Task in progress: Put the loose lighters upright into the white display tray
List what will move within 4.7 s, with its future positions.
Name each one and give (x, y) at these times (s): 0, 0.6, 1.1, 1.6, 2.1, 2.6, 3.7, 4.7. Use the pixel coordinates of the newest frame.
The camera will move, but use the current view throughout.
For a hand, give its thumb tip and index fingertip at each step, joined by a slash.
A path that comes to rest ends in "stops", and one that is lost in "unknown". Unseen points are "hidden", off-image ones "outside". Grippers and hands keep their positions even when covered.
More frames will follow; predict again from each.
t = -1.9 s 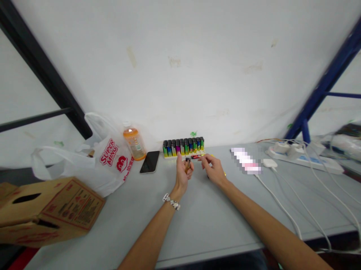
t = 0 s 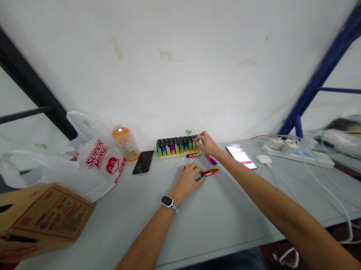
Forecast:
red and gold lighter: (209, 173) (193, 165) (182, 160) (183, 161) (183, 162) (182, 164) (204, 146) (199, 144)
red and gold lighter: (193, 155) (193, 155) (193, 155) (193, 155) (193, 155) (193, 155) (193, 155) (193, 163)
left hand: (204, 177)/(205, 174) (193, 161)/(190, 160) (188, 156)/(184, 154) (190, 158)/(187, 166) (191, 160)/(186, 169) (188, 161)/(185, 170) (190, 167)/(194, 156) (188, 167)/(193, 164)
right hand: (195, 142)/(193, 141) (202, 150)/(200, 146) (198, 156)/(195, 158) (197, 158)/(193, 159) (196, 158)/(194, 161) (196, 158)/(194, 161) (202, 145)/(203, 145) (201, 141)/(199, 143)

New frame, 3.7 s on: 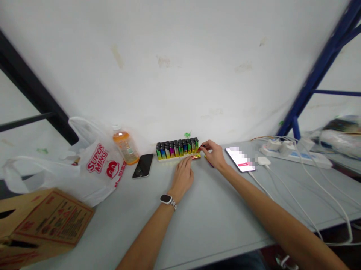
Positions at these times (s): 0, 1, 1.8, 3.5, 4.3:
red and gold lighter: (195, 157) (192, 165) (182, 163) (186, 165) (185, 150)
left hand: (190, 169)/(193, 158) (188, 170)/(192, 167) (186, 159)/(187, 162) unknown
right hand: (201, 147)/(202, 147) (200, 144)/(199, 146) (197, 155)/(194, 158) (187, 163)/(189, 159) (185, 149)/(183, 149)

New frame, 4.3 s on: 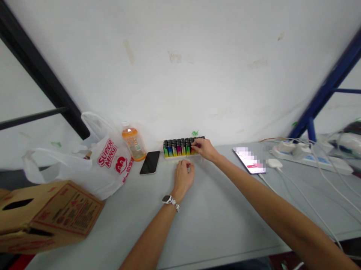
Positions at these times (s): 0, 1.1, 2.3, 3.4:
purple and yellow lighter: hidden (204, 170) (190, 164) (202, 160)
left hand: (191, 164)/(191, 166) (199, 172)/(205, 164) (186, 153)/(191, 170) (191, 157)/(202, 157)
right hand: (192, 147)/(191, 147) (208, 168)/(202, 152) (213, 161)/(209, 162) (200, 162)/(204, 161)

